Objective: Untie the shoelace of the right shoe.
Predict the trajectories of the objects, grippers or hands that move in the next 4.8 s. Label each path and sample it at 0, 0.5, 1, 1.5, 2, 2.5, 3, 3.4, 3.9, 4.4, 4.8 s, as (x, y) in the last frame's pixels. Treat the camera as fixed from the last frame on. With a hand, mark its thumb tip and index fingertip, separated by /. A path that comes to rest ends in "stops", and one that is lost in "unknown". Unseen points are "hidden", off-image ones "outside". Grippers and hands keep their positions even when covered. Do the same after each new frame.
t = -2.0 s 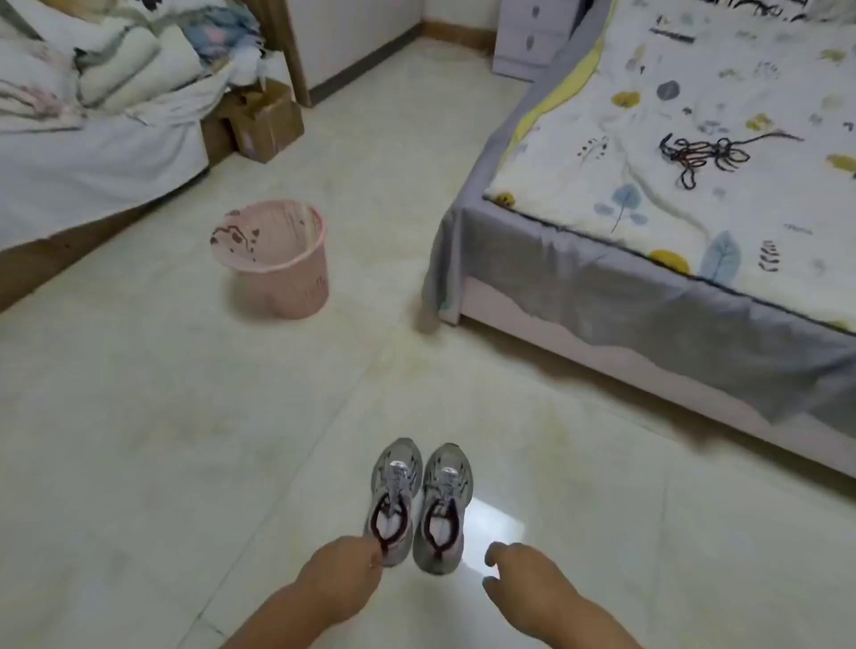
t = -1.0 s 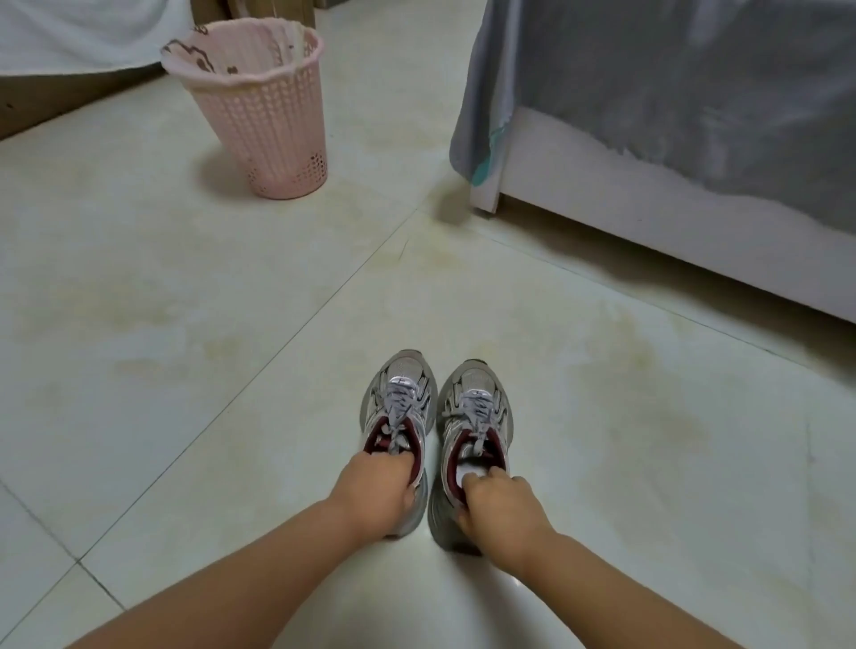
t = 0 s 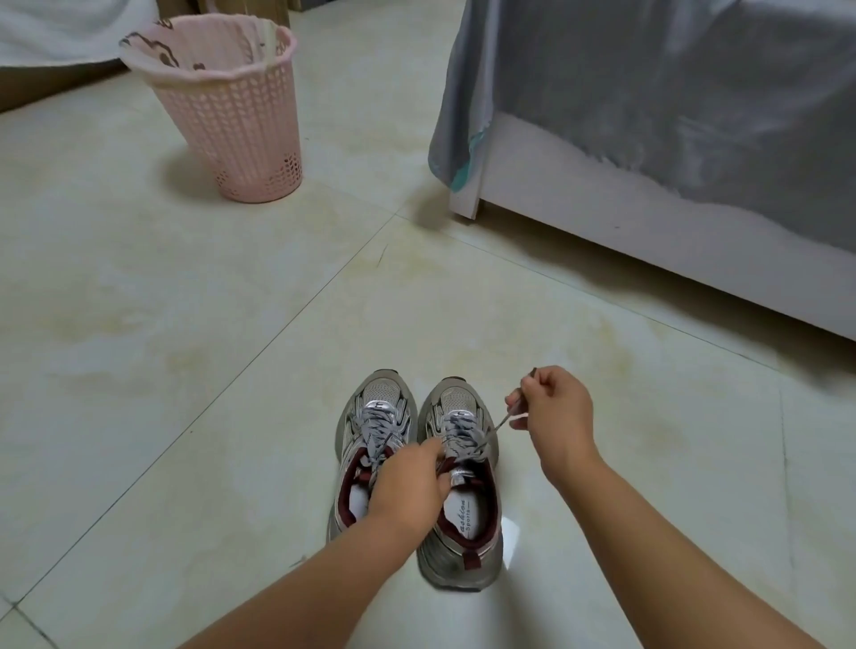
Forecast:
grey sneaker with maroon lining: (459, 483) (460, 483) (459, 490) (470, 490) stops
grey shoelace: (475, 436) (467, 443) (462, 448) (476, 453) (478, 459) (464, 461) (469, 463) (469, 464) (478, 462) (478, 458) (460, 466)
left hand: (449, 460)/(442, 447) (461, 443)/(448, 465) (457, 464)/(454, 472) (434, 412)/(432, 435) (457, 448)/(456, 448) (451, 474)/(448, 463) (452, 479)/(452, 471) (456, 476)/(457, 469) (457, 480)/(456, 470) (455, 478)/(454, 470) (464, 490)/(456, 474)
right hand: (529, 382)/(522, 386) (487, 469)/(474, 453) (472, 472)/(475, 477) (521, 473)/(523, 462) (508, 466)/(497, 454) (486, 461)/(490, 474) (489, 460)/(495, 474) (492, 459)/(503, 466) (519, 452)/(518, 458) (538, 447)/(534, 458) (466, 460)/(457, 447)

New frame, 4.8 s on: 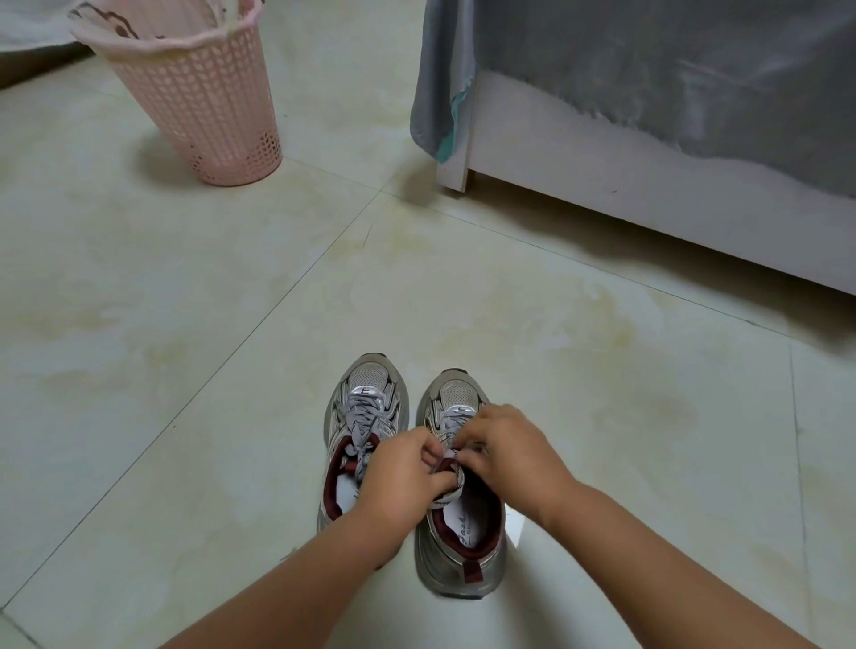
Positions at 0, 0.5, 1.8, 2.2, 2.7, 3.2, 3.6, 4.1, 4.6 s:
grey shoelace: (452, 451) (469, 441) (454, 436) (477, 443) (449, 444) (466, 438) (456, 446) (458, 453) (461, 458)
right hand: (456, 445)/(447, 432) (493, 425)/(490, 427) (439, 455)/(450, 456) (516, 381)/(517, 389) (456, 434)/(447, 436) (494, 436)/(482, 435) (472, 437)/(464, 451) (452, 438)/(454, 440) (459, 433)/(453, 431)

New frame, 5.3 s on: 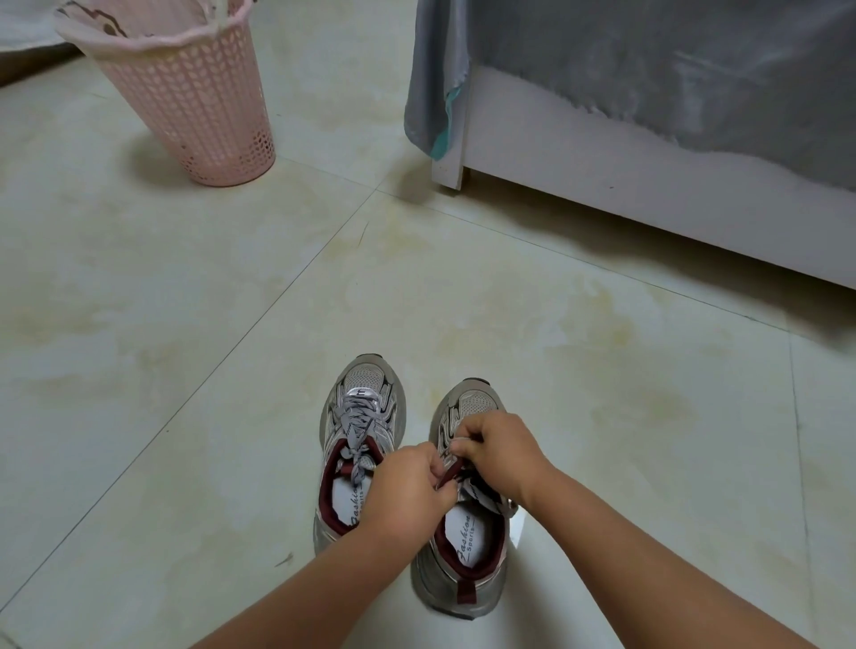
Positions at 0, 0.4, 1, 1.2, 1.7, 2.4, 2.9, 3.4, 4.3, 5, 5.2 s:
grey shoelace: (464, 470) (483, 455) (491, 476) (481, 475) (469, 466) (472, 466) (473, 467) (472, 466) (482, 455) (456, 466) (452, 466)
left hand: (453, 476)/(446, 480) (454, 475)/(445, 476) (473, 470)/(478, 487) (473, 471)/(457, 487) (450, 470)/(455, 458) (452, 473)/(453, 452) (452, 473)/(453, 453) (451, 472)/(452, 453) (451, 474)/(460, 435) (461, 472)/(454, 457) (455, 474)/(444, 468)
right hand: (450, 441)/(460, 456) (511, 382)/(511, 391) (509, 457)/(511, 477) (486, 465)/(490, 482) (498, 484)/(499, 459) (478, 461)/(497, 479) (474, 462)/(502, 484) (480, 460)/(507, 481) (532, 425)/(535, 433) (466, 450)/(458, 446) (470, 446)/(461, 447)

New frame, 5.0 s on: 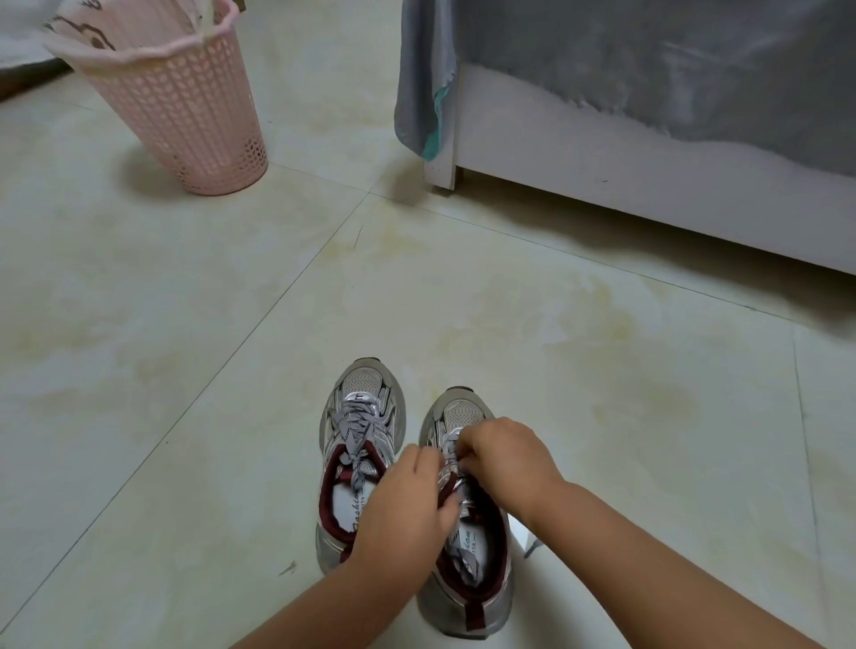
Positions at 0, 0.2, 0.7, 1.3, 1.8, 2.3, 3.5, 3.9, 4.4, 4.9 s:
grey shoelace: (456, 467) (452, 468) (463, 464) (457, 476) (459, 469) (463, 469) (470, 465) (472, 462) (486, 477) (483, 480)
left hand: (460, 473)/(453, 459) (455, 476)/(444, 470) (451, 476)/(446, 472) (451, 471)/(441, 470) (453, 470)/(441, 467) (454, 473)/(442, 473) (461, 482)/(440, 483) (493, 478)/(480, 437) (467, 475)/(498, 453) (463, 477)/(487, 459)
right hand: (465, 451)/(457, 446) (469, 447)/(460, 448) (478, 453)/(463, 445) (455, 451)/(437, 441) (468, 447)/(433, 417) (470, 439)/(444, 418) (461, 424)/(471, 438) (472, 467)/(503, 472) (508, 486)/(502, 490) (486, 483)/(500, 492)

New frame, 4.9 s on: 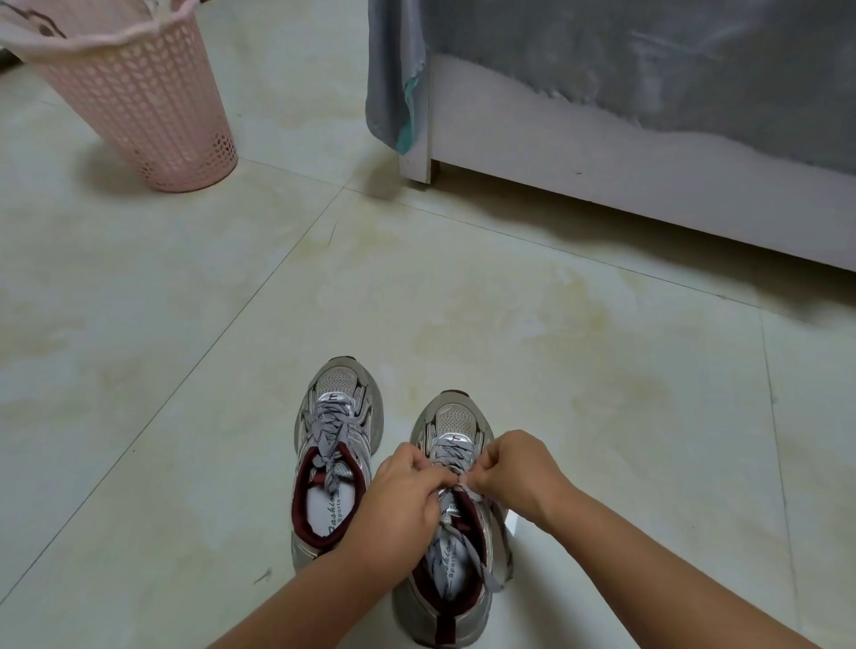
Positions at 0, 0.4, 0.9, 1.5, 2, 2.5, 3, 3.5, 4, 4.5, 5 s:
grey sneaker with maroon lining: (448, 517) (445, 518) (445, 510) (439, 515) (439, 516) (437, 519) (436, 520) stops
grey shoelace: (460, 478) (448, 476) (448, 470) (445, 468) (449, 464) (455, 463) (458, 463) (451, 470) (471, 457) (427, 472) (442, 465)
left hand: (439, 476)/(463, 456) (418, 478)/(436, 448) (420, 475)/(428, 448) (411, 478)/(422, 455) (408, 478)/(419, 455) (412, 478)/(420, 457) (413, 480)/(419, 460) (410, 483)/(416, 464) (409, 484)/(415, 467) (417, 482)/(407, 477) (410, 480)/(402, 480)
right hand: (464, 480)/(478, 489) (479, 488)/(476, 469) (474, 464)/(481, 453) (468, 465)/(468, 450) (475, 462)/(476, 441) (483, 432)/(492, 433) (477, 453)/(479, 461) (450, 487)/(470, 495) (517, 446)/(528, 449) (430, 453)/(429, 449) (455, 448)/(457, 449)

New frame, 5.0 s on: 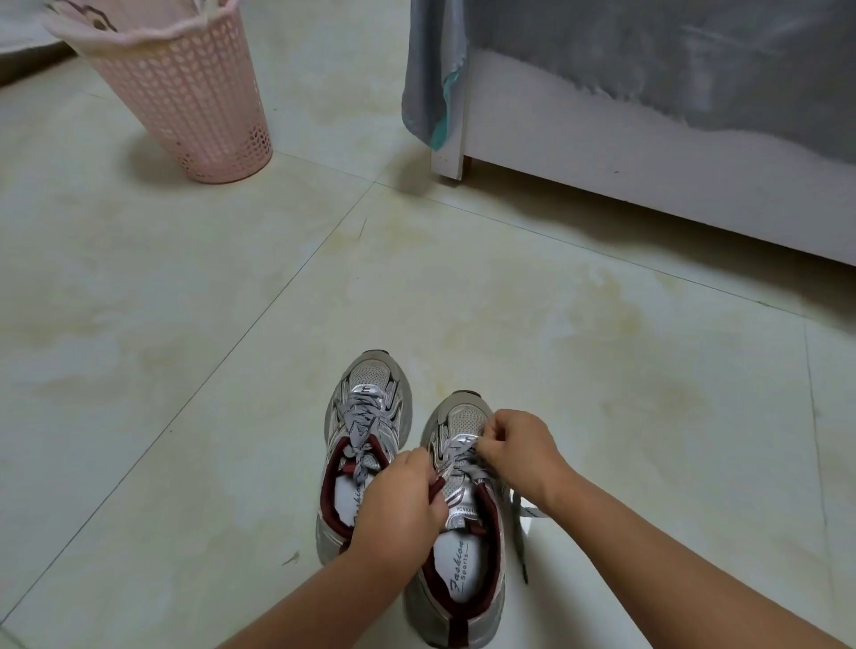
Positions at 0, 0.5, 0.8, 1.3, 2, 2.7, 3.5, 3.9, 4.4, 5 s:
grey shoelace: (471, 460) (480, 462) (468, 478) (464, 468) (499, 481) (481, 484) (476, 478) (481, 474) (497, 471) (489, 470)
left hand: (440, 473)/(432, 473) (450, 471)/(442, 470) (454, 481)/(451, 474) (450, 476)/(443, 473) (457, 480)/(474, 434) (453, 487)/(465, 445) (433, 488)/(452, 458) (452, 478)/(456, 454) (449, 474)/(454, 450) (454, 485)/(477, 466)
right hand: (484, 444)/(487, 445) (508, 413)/(506, 425) (454, 459)/(447, 450) (462, 439)/(441, 422) (543, 461)/(530, 451) (475, 476)/(489, 480) (478, 469)/(501, 486) (483, 466)/(508, 490) (506, 463)/(519, 481) (486, 470)/(490, 476)

